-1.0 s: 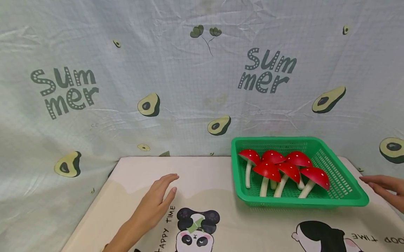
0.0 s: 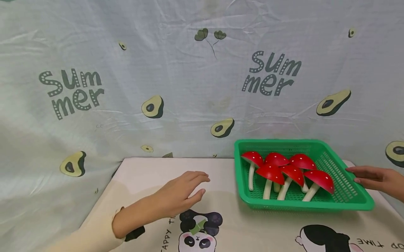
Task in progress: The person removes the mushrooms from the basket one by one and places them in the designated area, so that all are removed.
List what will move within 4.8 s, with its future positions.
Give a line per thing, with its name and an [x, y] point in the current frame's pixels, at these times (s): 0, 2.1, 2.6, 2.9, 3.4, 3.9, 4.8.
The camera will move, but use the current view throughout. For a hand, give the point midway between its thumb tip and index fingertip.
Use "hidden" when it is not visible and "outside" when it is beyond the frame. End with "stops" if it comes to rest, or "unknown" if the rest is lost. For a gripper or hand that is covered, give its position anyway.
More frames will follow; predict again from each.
left hand: [204, 185] [255, 146] [268, 155] [272, 158] [274, 159] [271, 160] [275, 170]

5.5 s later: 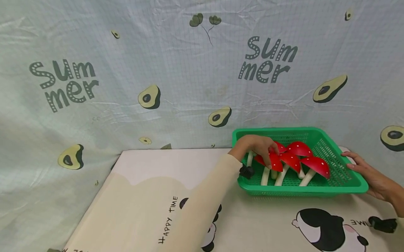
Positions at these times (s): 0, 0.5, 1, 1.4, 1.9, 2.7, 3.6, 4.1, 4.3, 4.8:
red-capped toy mushroom with white stem: [269, 167] [273, 154] [274, 150] [274, 150] [263, 147] [244, 145] [234, 142] [227, 151] [222, 153] [214, 152]
left hand: [272, 162] [277, 150] [276, 143] [274, 142] [267, 138] [249, 135] [235, 133] [228, 142] [224, 144] [215, 144]

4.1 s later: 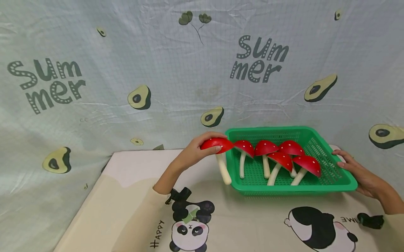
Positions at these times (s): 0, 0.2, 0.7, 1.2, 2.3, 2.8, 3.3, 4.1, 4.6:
red-capped toy mushroom with white stem: [218, 152] [213, 154] [205, 153] [198, 153] [186, 151] [184, 151] [181, 150] [177, 149] [177, 151]
left hand: [220, 143] [216, 145] [207, 145] [200, 145] [185, 142] [182, 143] [180, 141] [177, 141] [175, 143]

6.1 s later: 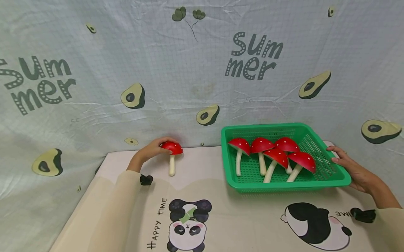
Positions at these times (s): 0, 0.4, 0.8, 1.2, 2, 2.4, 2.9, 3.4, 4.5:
left hand: [172, 147] [172, 147] [173, 146] [173, 148] [172, 140] [175, 137] [189, 138] [210, 137] [245, 138]

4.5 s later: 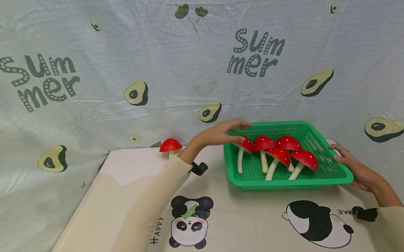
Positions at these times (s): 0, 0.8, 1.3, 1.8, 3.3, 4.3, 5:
red-capped toy mushroom with white stem: [277, 159] [277, 159] [277, 159] [277, 159] [277, 159] [280, 158] [275, 149]
left hand: [246, 134] [258, 137] [264, 136] [270, 139] [279, 162] [282, 156] [283, 146]

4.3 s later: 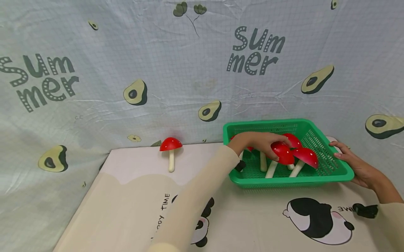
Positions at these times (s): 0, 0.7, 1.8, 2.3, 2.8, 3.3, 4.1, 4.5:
red-capped toy mushroom with white stem: [280, 156] [275, 148] [272, 138] [260, 138] [249, 145] [236, 147] [215, 152] [210, 153]
left hand: [282, 154] [283, 144] [280, 131] [267, 131] [257, 138] [243, 138] [221, 144] [216, 145]

